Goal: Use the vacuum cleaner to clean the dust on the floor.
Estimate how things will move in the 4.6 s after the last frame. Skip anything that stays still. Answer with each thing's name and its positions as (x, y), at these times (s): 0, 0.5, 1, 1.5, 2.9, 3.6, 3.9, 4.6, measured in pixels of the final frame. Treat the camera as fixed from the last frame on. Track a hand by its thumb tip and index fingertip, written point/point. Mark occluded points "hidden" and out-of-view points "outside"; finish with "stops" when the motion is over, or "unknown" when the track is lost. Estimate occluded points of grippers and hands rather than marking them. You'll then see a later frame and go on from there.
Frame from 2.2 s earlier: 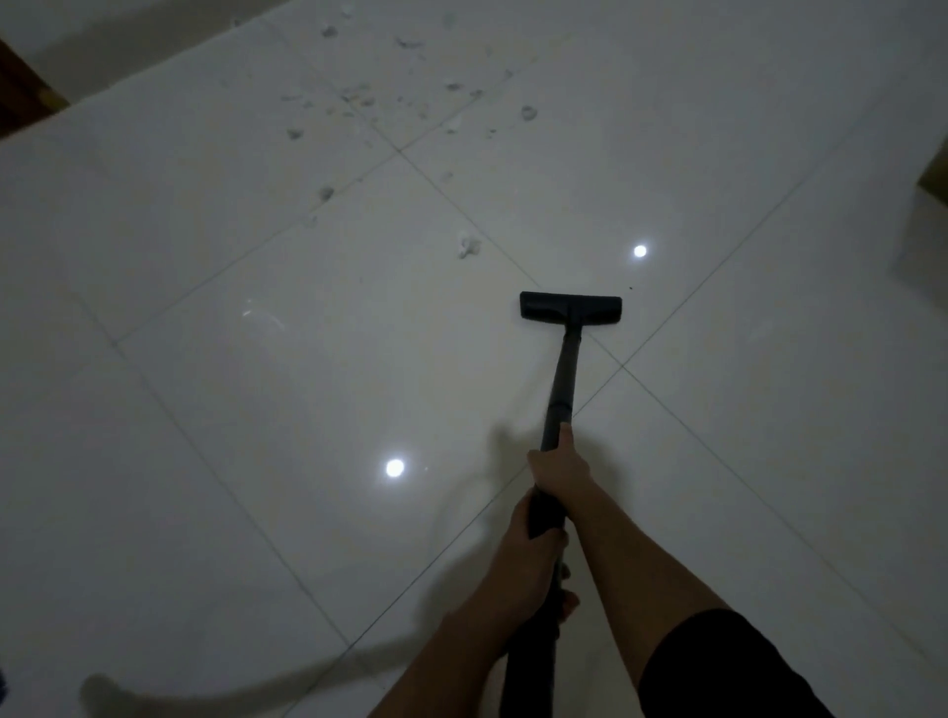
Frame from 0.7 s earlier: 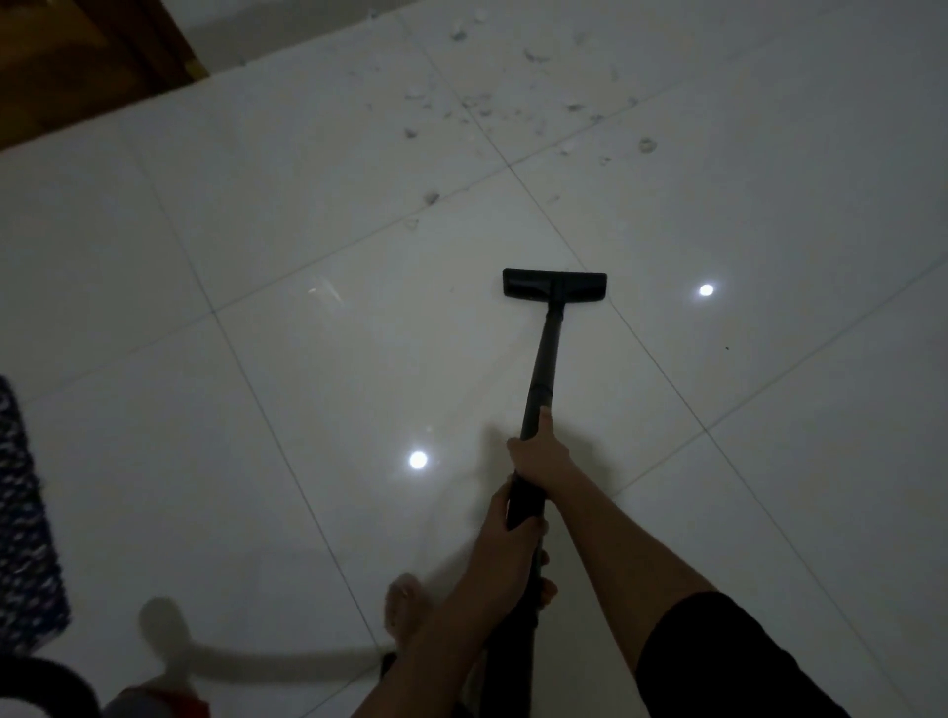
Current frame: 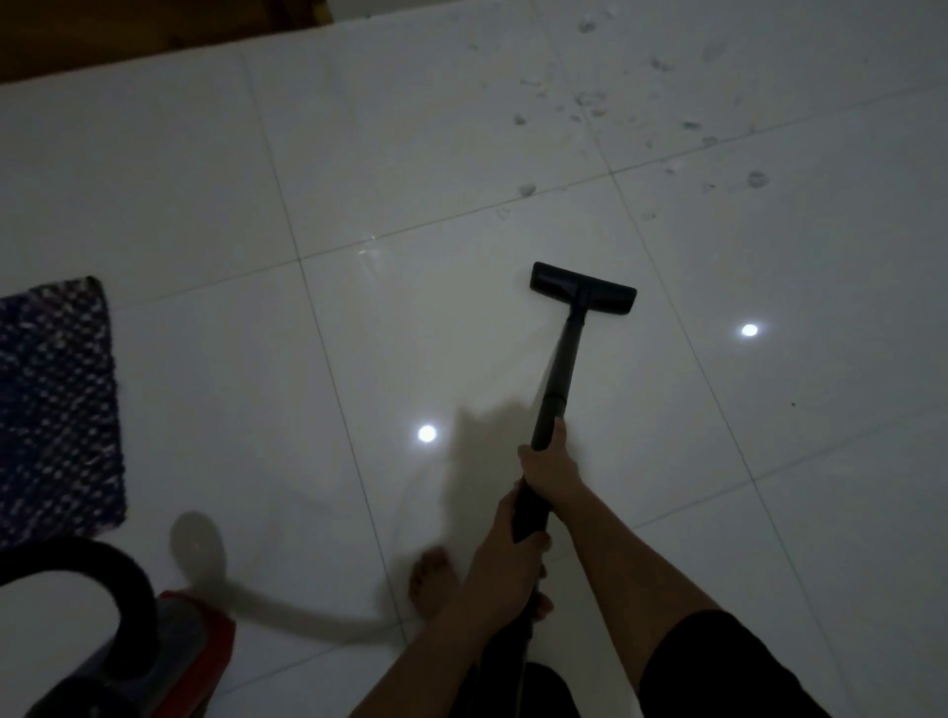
black vacuum wand with hose and floor nozzle: (552, 406) (522, 456) (505, 316) (537, 210) (508, 426) (470, 452) (498, 324) (514, 49)
left hand: (546, 526)/(530, 479) (531, 594)/(513, 537) (519, 413)/(500, 379) (567, 287)/(542, 270) (528, 554)/(513, 511) (482, 581)/(468, 530) (521, 432)/(502, 396) (533, 87)/(521, 79)
right hand: (520, 448)/(556, 413) (490, 492)/(526, 449) (483, 361)/(511, 326) (520, 260)/(539, 229) (490, 470)/(520, 424) (450, 488)/(487, 441) (478, 377)/(508, 339) (495, 99)/(517, 78)

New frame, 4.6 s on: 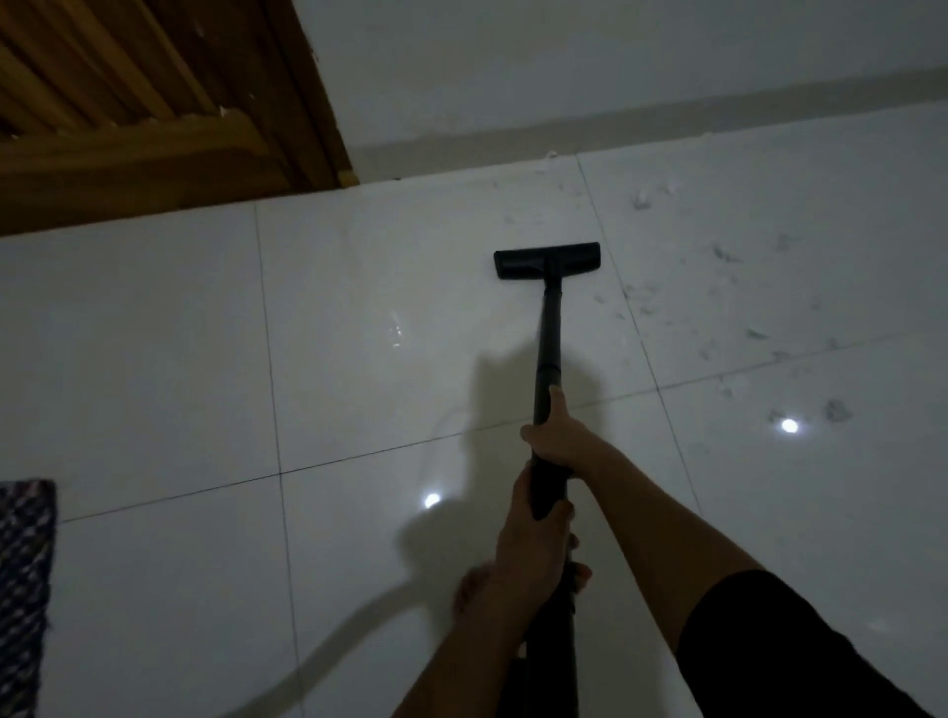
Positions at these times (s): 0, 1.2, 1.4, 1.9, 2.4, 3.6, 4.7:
black vacuum wand with hose and floor nozzle: (548, 382) (539, 267) (525, 302) (555, 302) (653, 213) (759, 224) (765, 374)
left hand: (568, 494)/(553, 451) (577, 353)/(557, 329) (565, 407)/(548, 383) (597, 401)/(572, 376) (694, 284)/(676, 269) (820, 292)/(786, 278) (847, 489)/(804, 455)
right hand: (519, 428)/(551, 379) (523, 316)/(544, 278) (510, 361)/(531, 316) (539, 355)/(559, 314) (629, 260)/(646, 232) (729, 270)/(741, 243) (728, 420)/(742, 375)

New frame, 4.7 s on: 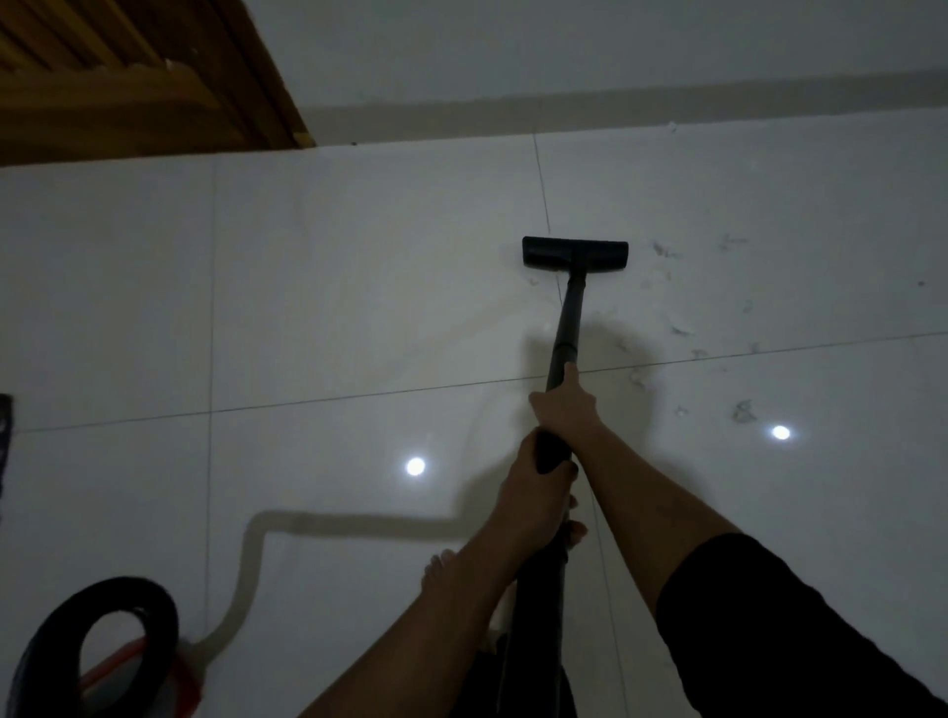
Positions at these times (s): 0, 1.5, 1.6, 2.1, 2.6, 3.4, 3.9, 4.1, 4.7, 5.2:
black vacuum wand with hose and floor nozzle: (563, 358) (551, 587) (547, 588) (551, 498) (540, 493) outside (558, 713) (590, 669) (621, 631) (669, 700)
left hand: (575, 460)/(567, 431) outside/(562, 702) outside/(562, 707) (571, 624)/(563, 587) (558, 620)/(544, 567) outside outside outside outside outside
right hand: (537, 397)/(571, 360) (526, 619)/(552, 562) (524, 622)/(551, 561) (535, 529)/(557, 484) (516, 524)/(549, 475) outside (519, 713)/(568, 661) (552, 674)/(599, 624) (586, 629)/(613, 588) (621, 694)/(664, 646)

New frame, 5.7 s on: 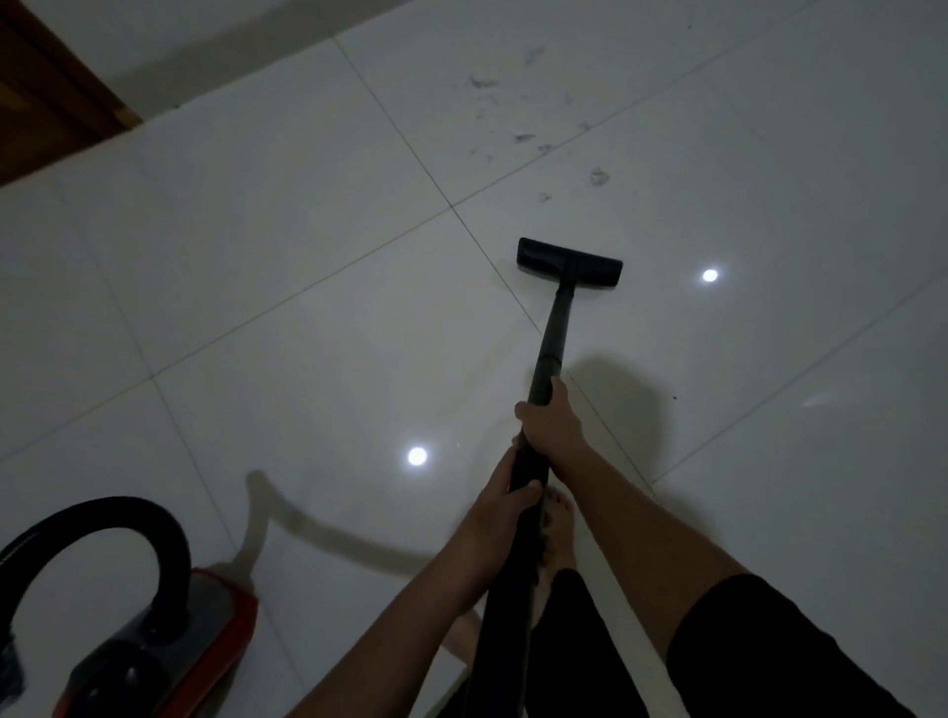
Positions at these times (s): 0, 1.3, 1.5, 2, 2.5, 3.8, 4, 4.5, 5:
black vacuum wand with hose and floor nozzle: (547, 373) (603, 247) (612, 243) (635, 267) (568, 218) outside outside outside outside
left hand: (542, 483)/(541, 434) (625, 312)/(608, 295) (635, 304)/(621, 285) (657, 330)/(642, 303) (594, 278)/(585, 260) (503, 14)/(493, 20) outside outside outside
right hand: (516, 407)/(551, 373) (580, 289)/(600, 257) (590, 284)/(609, 252) (611, 309)/(634, 277) (553, 266)/(568, 229) (477, 43)/(485, 19) (479, 18)/outside outside outside

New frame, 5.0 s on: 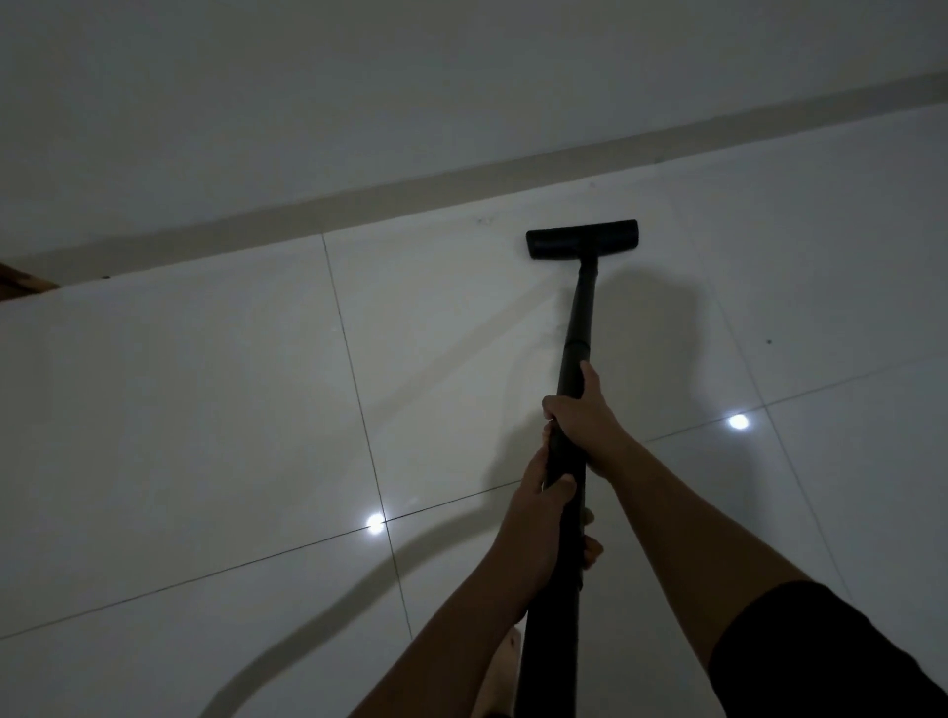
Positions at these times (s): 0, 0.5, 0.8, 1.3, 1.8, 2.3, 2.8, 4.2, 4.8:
black vacuum wand with hose and floor nozzle: (573, 370) (520, 386) (490, 365) (540, 412) (516, 552) (564, 610) outside outside outside
left hand: (572, 474)/(569, 430) (521, 498)/(519, 452) (493, 471)/(490, 430) (535, 540)/(535, 484) outside/(498, 653) outside outside outside outside
right hand: (543, 409)/(578, 359) (495, 430)/(530, 372) (470, 410)/(503, 351) (513, 455)/(548, 396) (481, 585)/(533, 510) (527, 637)/(576, 563) outside/(518, 636) outside outside

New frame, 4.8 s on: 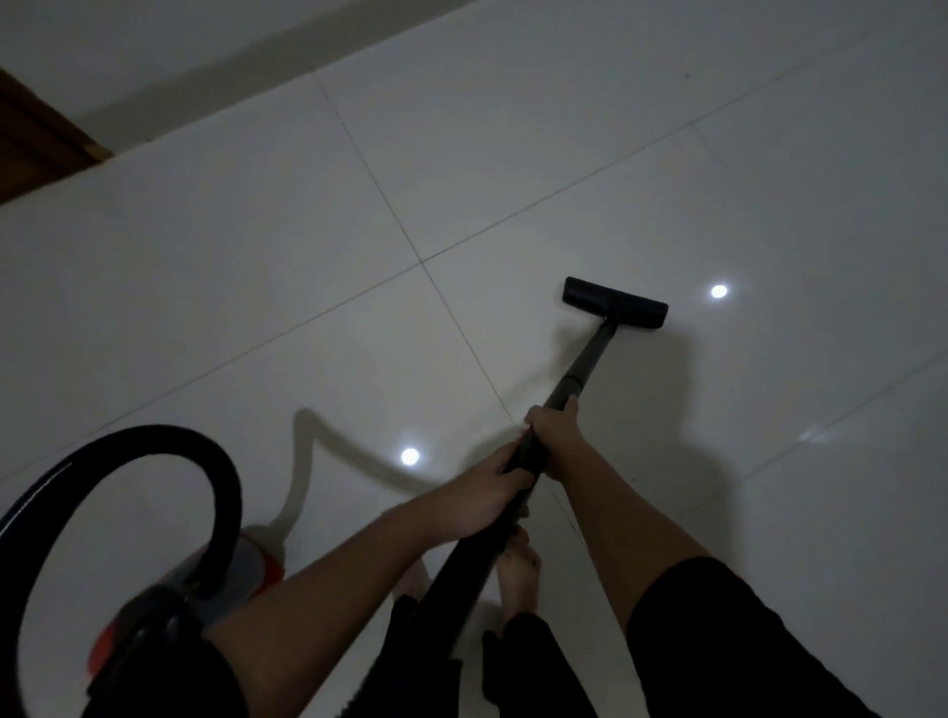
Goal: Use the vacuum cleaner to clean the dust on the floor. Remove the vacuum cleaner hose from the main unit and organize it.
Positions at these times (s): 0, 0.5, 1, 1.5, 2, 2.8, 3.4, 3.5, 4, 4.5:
black vacuum wand with hose and floor nozzle: (560, 397) (454, 442) (372, 405) (237, 415) (31, 608) (93, 628) (59, 620) (66, 614) (54, 601) (67, 571)
red and black vacuum cleaner body: (181, 604) (181, 604) (181, 604) (181, 604) (181, 604) (181, 604) (181, 604) (181, 604) (181, 604) (163, 663)
left hand: (535, 472)/(541, 443) (426, 502)/(437, 443) (347, 427)/(359, 390) (192, 426)/(78, 433) outside (45, 643)/outside outside (86, 715)/(89, 703) (103, 699)/(101, 692) (122, 660)/(101, 638)
right hand: (526, 420)/(570, 391) (479, 424)/(502, 400) (391, 409)/(378, 370) (291, 411)/(268, 386) (82, 587)/(31, 589) (132, 631)/(96, 535) (139, 597)/(78, 549) (139, 595)/(76, 549) (135, 582)/(71, 538) (133, 567)/(70, 520)

